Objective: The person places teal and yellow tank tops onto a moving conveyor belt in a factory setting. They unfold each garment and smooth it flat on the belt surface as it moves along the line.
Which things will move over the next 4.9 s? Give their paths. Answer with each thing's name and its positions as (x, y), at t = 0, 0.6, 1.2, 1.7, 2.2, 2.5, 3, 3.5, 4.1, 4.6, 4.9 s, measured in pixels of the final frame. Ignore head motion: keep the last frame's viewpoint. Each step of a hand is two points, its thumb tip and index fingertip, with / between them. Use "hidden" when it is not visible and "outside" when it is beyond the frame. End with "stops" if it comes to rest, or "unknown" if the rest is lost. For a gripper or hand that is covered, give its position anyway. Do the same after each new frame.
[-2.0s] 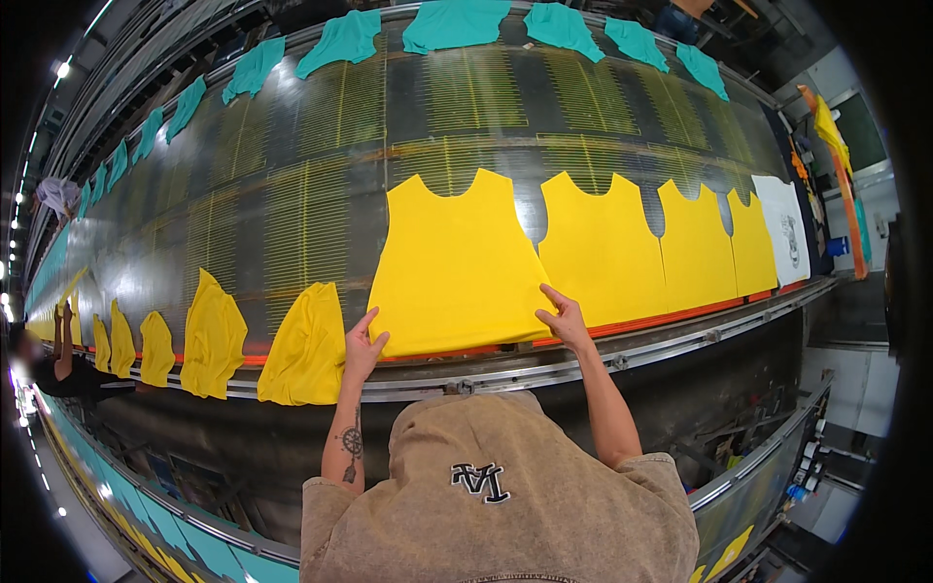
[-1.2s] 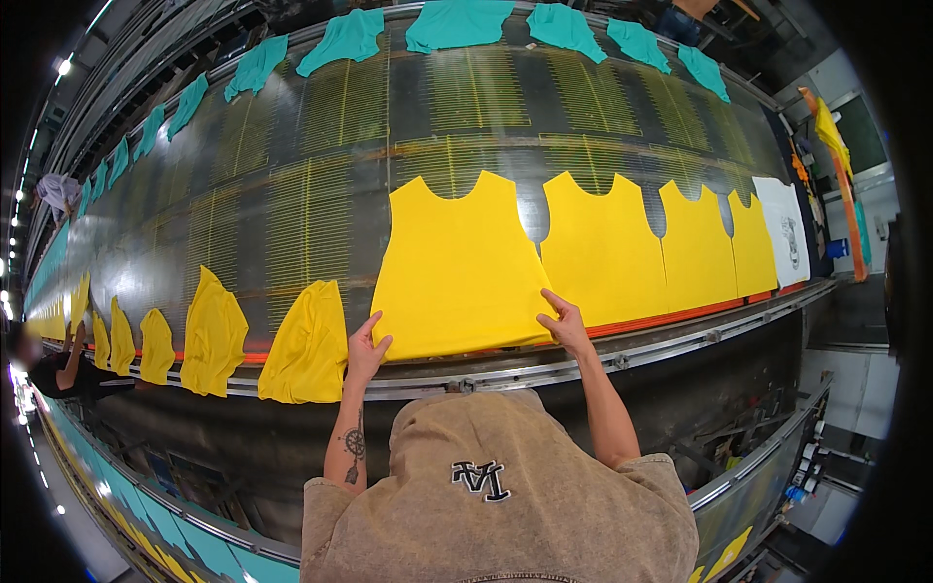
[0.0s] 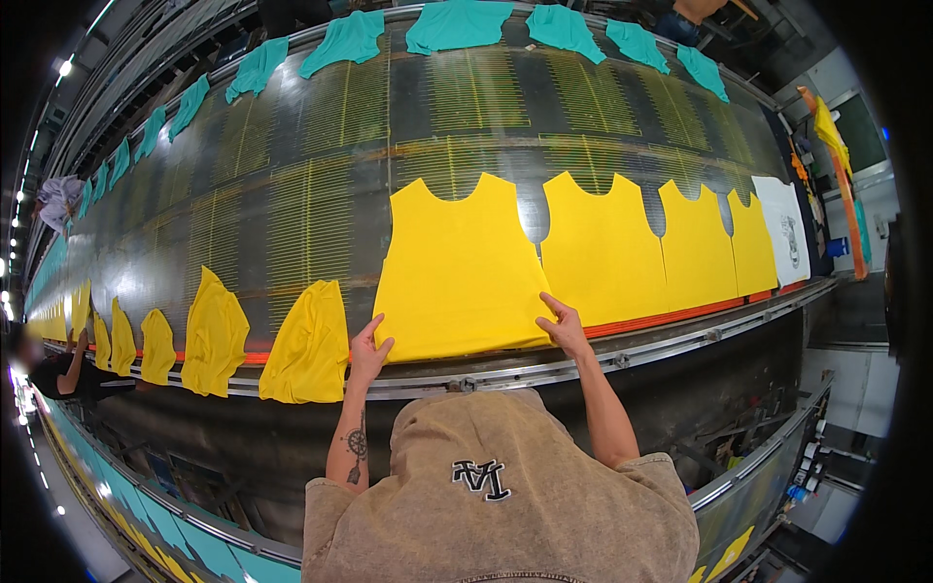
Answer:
yellow tank top panel: (461, 273) (458, 274) (458, 276) (459, 278) (458, 271) (458, 245) (463, 234) (463, 229) (461, 228) (457, 221) (450, 192)
left hand: (395, 341)/(383, 315) (395, 340)/(386, 318) (398, 356)/(396, 349) (391, 354)/(393, 350) (388, 356)/(383, 356) (383, 304)/(372, 299) (388, 275)/(377, 277) (383, 273)/(383, 274) (382, 280)/(380, 272) (379, 280)/(376, 272) (370, 312)/(365, 304)
right hand: (537, 320)/(542, 294) (537, 321)/(537, 302) (537, 330)/(537, 323) (547, 329)/(544, 326) (549, 331)/(553, 327) (553, 293)/(558, 293) (535, 267)/(544, 270) (536, 261)/(539, 262) (537, 260)/(536, 258) (541, 257)/(541, 252) (473, 255)/(467, 229)

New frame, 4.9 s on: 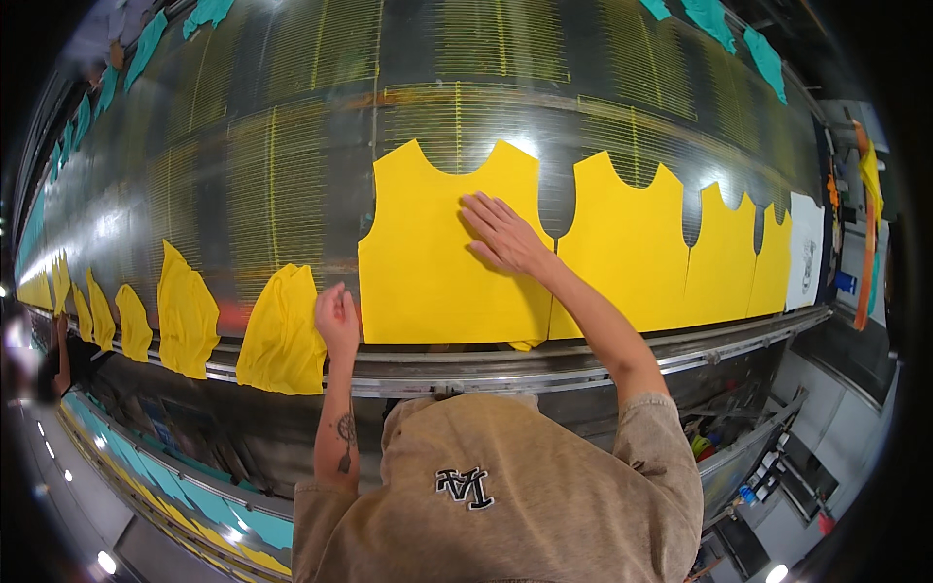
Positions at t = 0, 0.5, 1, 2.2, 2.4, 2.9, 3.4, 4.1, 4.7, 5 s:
yellow tank top panel: (455, 251) (447, 248) (450, 259) (406, 281) stops
yellow tank top panel: (283, 334) (283, 334) (283, 334) (286, 343) (273, 352) (253, 366) (216, 364) (198, 176) (223, 238) (272, 268)
left hand: (349, 297)/(343, 287) (370, 355)/(357, 346) (365, 356)/(356, 346) (257, 363)/(254, 359) (223, 346)/(238, 348) (205, 356)/(210, 343) (145, 328)/(139, 301) (114, 194)/(119, 171) (170, 274)/(166, 253) (225, 307)/(223, 288)
right hand: (474, 242)/(469, 207) (446, 367)/(420, 334) (409, 369)/(382, 341) (332, 363)/(344, 363) (349, 356)/(337, 342) (333, 395)/(333, 380) (312, 371)/(332, 344) (261, 127)/(283, 90) (325, 255)/(337, 221) (360, 304)/(369, 279)

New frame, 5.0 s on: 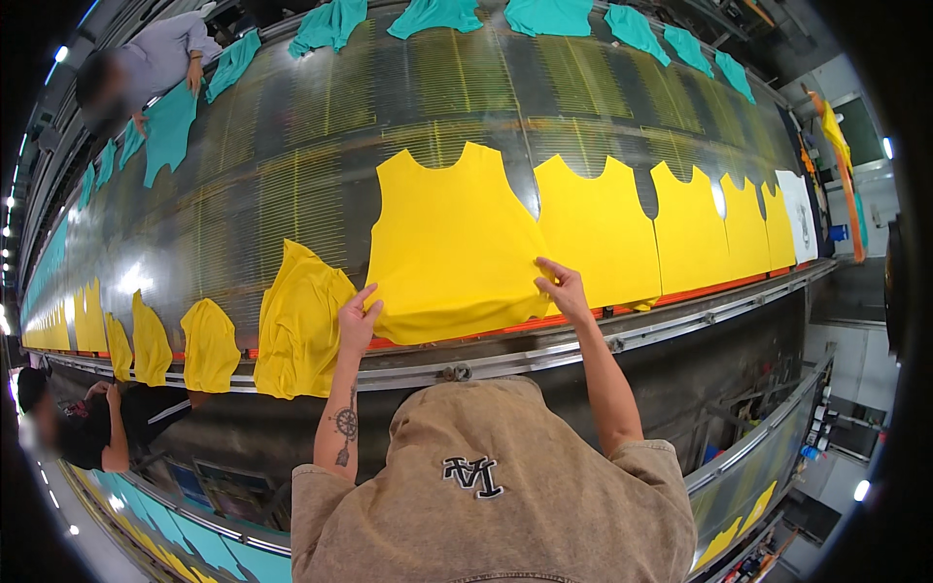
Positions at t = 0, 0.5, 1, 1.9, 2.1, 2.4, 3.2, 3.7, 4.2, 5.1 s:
left hand: (381, 300)/(376, 283) (381, 318)/(372, 296) (384, 325)/(374, 303) (386, 332)/(377, 311) (386, 335)/(378, 313) (387, 336)/(378, 314) (387, 340)/(379, 319) stops
right hand: (536, 279)/(537, 260) (534, 293)/(536, 271) (534, 300)/(537, 278) (534, 305)/(537, 283) (534, 306)/(537, 284) (534, 307)/(537, 285) (533, 312)/(537, 290) stops

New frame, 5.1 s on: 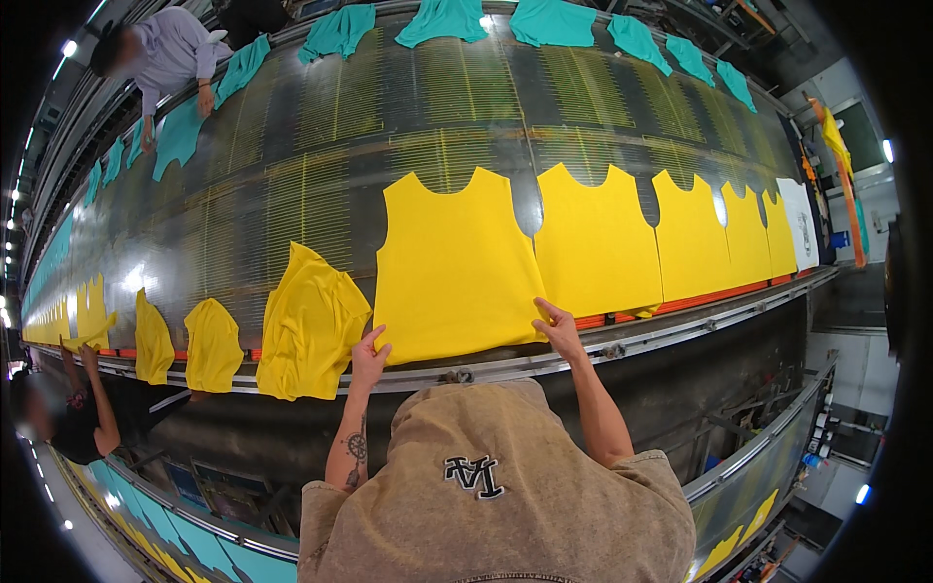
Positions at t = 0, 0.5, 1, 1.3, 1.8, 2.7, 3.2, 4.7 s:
left hand: (391, 346)/(384, 325) (392, 344)/(388, 327) (389, 346)/(390, 341) (386, 346)/(384, 345) (377, 306)/(369, 296) (380, 268)/(373, 261) (375, 262)/(372, 262) (384, 277)/(378, 264)
right hand: (535, 322)/(536, 300) (534, 322)/(534, 307) (538, 323)/(537, 319) (544, 323)/(544, 321) (546, 278)/(550, 276) (537, 255)/(541, 248) (534, 252)/(538, 253) (537, 245)/(546, 257)

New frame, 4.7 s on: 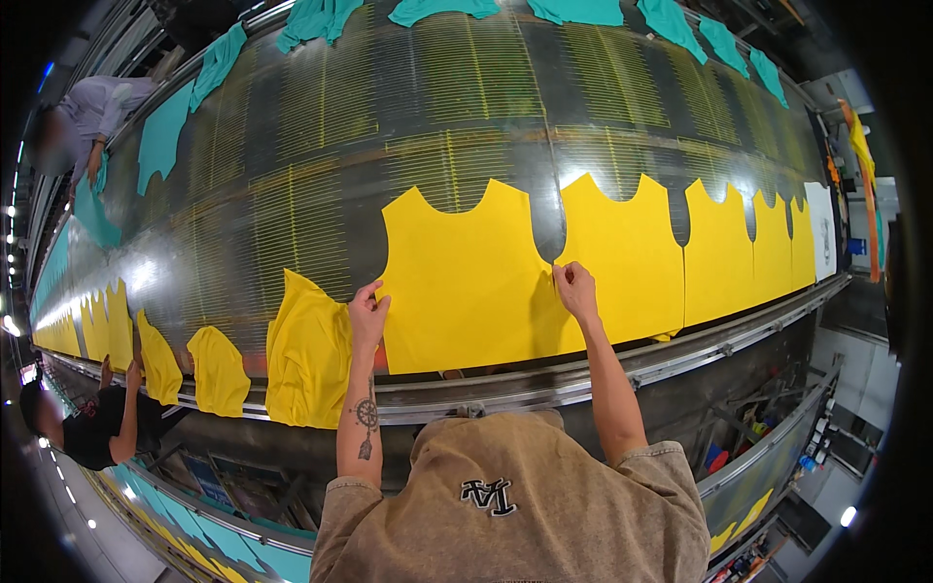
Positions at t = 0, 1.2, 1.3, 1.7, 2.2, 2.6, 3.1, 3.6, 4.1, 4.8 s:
left hand: (388, 300)/(382, 284) (387, 303)/(380, 287) (386, 303)/(380, 287) (387, 302)/(381, 287) (386, 300)/(381, 284) (377, 346)/(368, 342) (396, 375)/(391, 375) (390, 386)/(384, 383) stops
right hand: (556, 265)/(564, 276) (553, 268)/(562, 277) (553, 269)/(561, 278) (553, 268)/(561, 278) (552, 268)/(561, 278) (554, 271)/(562, 279) (464, 270)/(451, 241) (464, 373)/(435, 344) (432, 393)/(403, 368) (492, 255)/(482, 225)

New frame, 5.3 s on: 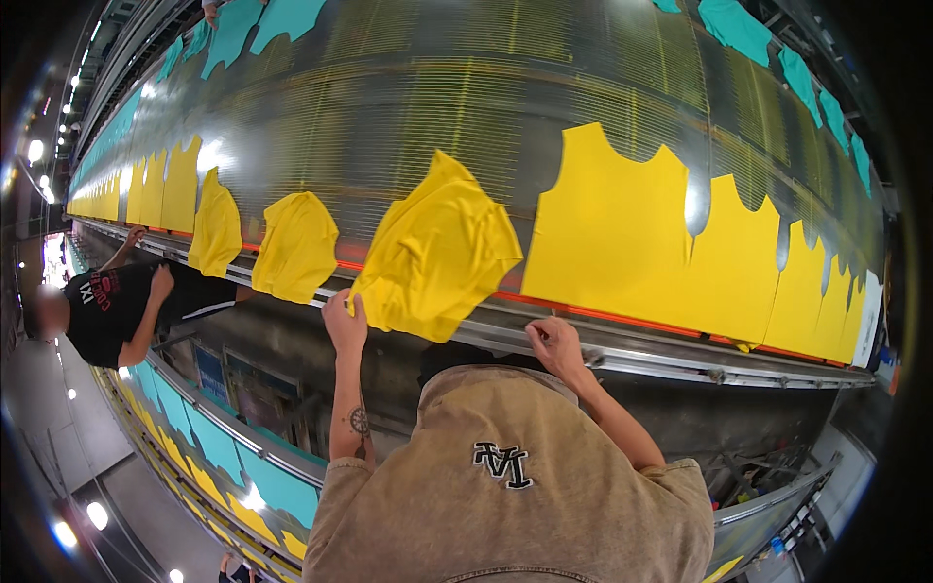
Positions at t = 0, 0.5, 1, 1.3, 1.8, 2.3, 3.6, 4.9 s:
yellow tank top panel: (436, 252) (441, 250) (434, 267) (398, 295) (383, 239) (431, 104) (445, 193) (447, 201)
left hand: (357, 294)/(349, 290) (386, 277)/(382, 276) (370, 267)/(389, 267) (332, 272)/(342, 272) (273, 193)/(282, 190) (305, 78)/(313, 63) (364, 244)/(364, 220) (370, 259)/(370, 233)
right hand: (530, 329)/(534, 328) (461, 308)/(473, 310) (485, 314)/(469, 311) (489, 347)/(480, 332) (571, 261)/(571, 250) (574, 73)/(574, 67) (521, 267)/(537, 242) (521, 279)/(535, 256)

